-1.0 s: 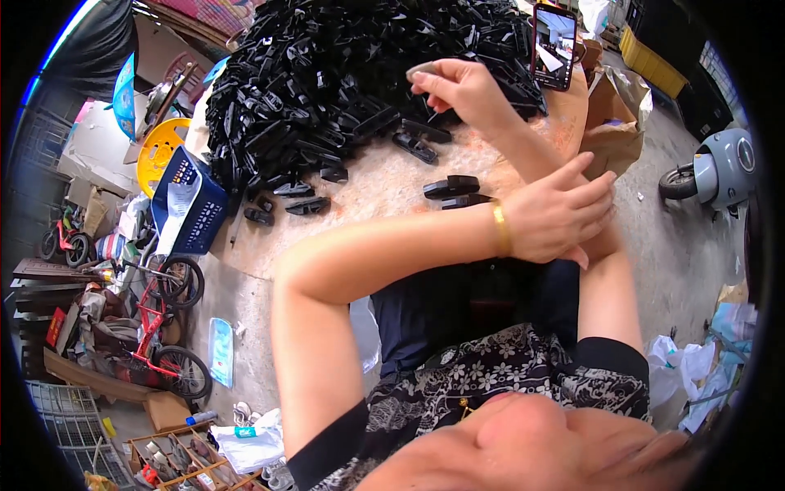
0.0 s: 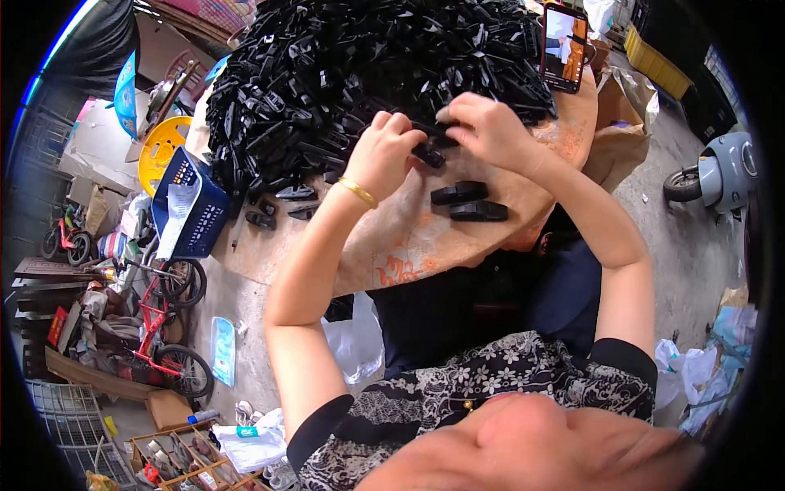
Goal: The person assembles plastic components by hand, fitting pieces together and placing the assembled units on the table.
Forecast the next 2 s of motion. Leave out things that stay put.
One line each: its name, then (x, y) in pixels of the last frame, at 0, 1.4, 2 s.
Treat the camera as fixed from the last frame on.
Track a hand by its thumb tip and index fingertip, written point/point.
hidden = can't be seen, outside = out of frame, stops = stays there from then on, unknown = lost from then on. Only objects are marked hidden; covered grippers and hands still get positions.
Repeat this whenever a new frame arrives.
black plastic clip: (424, 153) (451, 168) (457, 170)
left hand: (411, 160)/(422, 138) (446, 182)/(441, 166) (450, 184)/(441, 170)
right hand: (454, 130)/(446, 117) (471, 170)/(465, 153) (474, 175)/(464, 163)

